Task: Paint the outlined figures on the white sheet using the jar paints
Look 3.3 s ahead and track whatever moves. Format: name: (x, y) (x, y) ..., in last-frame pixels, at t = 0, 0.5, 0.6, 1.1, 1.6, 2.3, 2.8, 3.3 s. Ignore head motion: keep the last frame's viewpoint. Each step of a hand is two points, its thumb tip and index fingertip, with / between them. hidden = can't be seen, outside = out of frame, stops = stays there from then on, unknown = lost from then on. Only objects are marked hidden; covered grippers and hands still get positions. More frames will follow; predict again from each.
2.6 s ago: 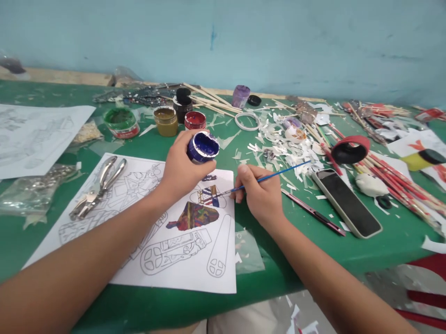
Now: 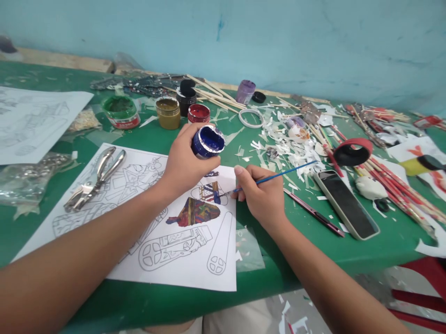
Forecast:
blue paint jar: (208, 142) (208, 142) (208, 143) (207, 142) (199, 132) (209, 140) (216, 146) (214, 146)
thin blue paintbrush: (263, 180) (264, 179) (267, 179) (279, 174) (282, 134) (295, 131) stops
left hand: (214, 156)/(214, 132) (215, 157)/(215, 132) (215, 157)/(215, 132) (214, 157)/(213, 130) (209, 145)/(190, 106) (216, 154)/(211, 125) (217, 160)/(221, 132) (219, 160)/(216, 134)
right hand: (234, 164)/(244, 191) (234, 164)/(244, 191) (235, 164)/(245, 192) (249, 153)/(252, 182) (303, 95)/(271, 130) (315, 87)/(285, 130) (290, 89)/(262, 135) (291, 92)/(256, 136)

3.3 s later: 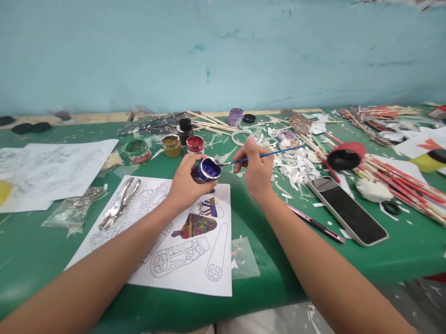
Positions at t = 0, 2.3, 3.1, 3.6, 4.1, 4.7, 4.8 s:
blue paint jar: (207, 171) (209, 149) stops
green paint jar: (137, 150) (137, 150) (137, 150) (137, 150) (136, 151) (199, 195) (202, 199)
thin blue paintbrush: (260, 156) (286, 190) (288, 182) (290, 198) (287, 195) (279, 168) (271, 169)
right hand: (249, 132)/(237, 161) (307, 168)/(282, 189) (278, 164)/(274, 161) (305, 173)/(276, 192) (296, 174)/(270, 194) (292, 129)/(259, 176) (271, 138)/(250, 183)

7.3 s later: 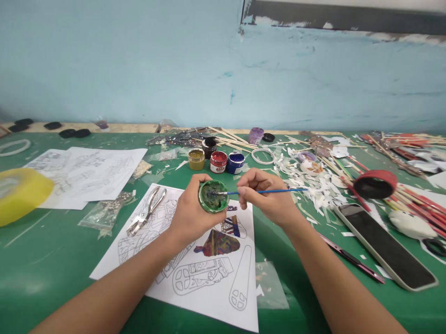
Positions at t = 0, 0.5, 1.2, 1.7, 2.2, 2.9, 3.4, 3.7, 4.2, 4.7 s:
thin blue paintbrush: (261, 192) (270, 188) (262, 198) (257, 197) (262, 190) (257, 196) (254, 199) (262, 196) (259, 198) (261, 200)
right hand: (235, 189)/(240, 189) (249, 177)/(246, 192) (235, 192)/(237, 194) (233, 199)/(235, 200) (232, 188)/(243, 201) (229, 192)/(243, 204) (229, 198)/(237, 204) (234, 197)/(240, 201) stops

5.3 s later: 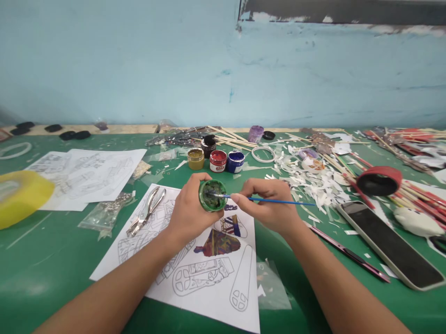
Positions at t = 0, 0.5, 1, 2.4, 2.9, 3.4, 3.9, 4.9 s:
green paint jar: (213, 196) (214, 197) (211, 195) (204, 178) stops
thin blue paintbrush: (263, 200) (266, 196) (269, 193) (253, 201) stops
left hand: (217, 207)/(209, 183) (217, 208)/(211, 184) (217, 206)/(209, 182) (220, 186)/(201, 171) (223, 187)/(202, 171) stops
right hand: (232, 194)/(246, 207) (232, 187)/(251, 210) (240, 185)/(255, 208) (229, 190)/(244, 211) (224, 197)/(241, 216) (229, 197)/(244, 217) stops

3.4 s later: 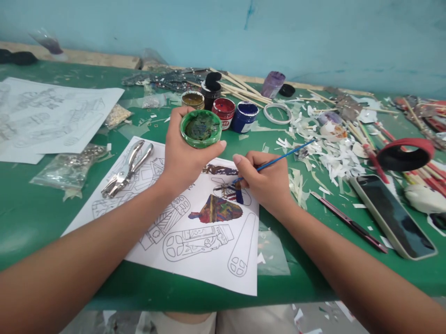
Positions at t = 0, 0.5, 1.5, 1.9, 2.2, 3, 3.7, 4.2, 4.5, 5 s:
right hand: (233, 156)/(250, 182) (233, 156)/(252, 183) (234, 158)/(254, 184) (235, 158)/(256, 184) (234, 156)/(254, 184) (235, 157)/(243, 188) (236, 160)/(244, 190) (237, 160)/(244, 189) (237, 156)/(244, 185) (237, 156)/(244, 184)

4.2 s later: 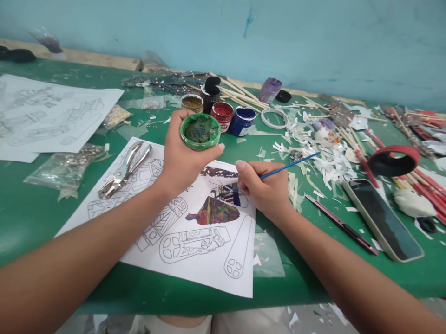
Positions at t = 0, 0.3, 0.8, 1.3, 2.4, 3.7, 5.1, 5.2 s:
thin blue paintbrush: (266, 174) (266, 173) (266, 171) (266, 171) (277, 167) (270, 175) (299, 161) (314, 154)
right hand: (234, 162)/(241, 191) (234, 158)/(241, 187) (235, 158)/(241, 186) (235, 157)/(243, 187) (248, 148)/(247, 181) (237, 160)/(243, 192) (288, 131)/(268, 168) (308, 123)/(279, 160)

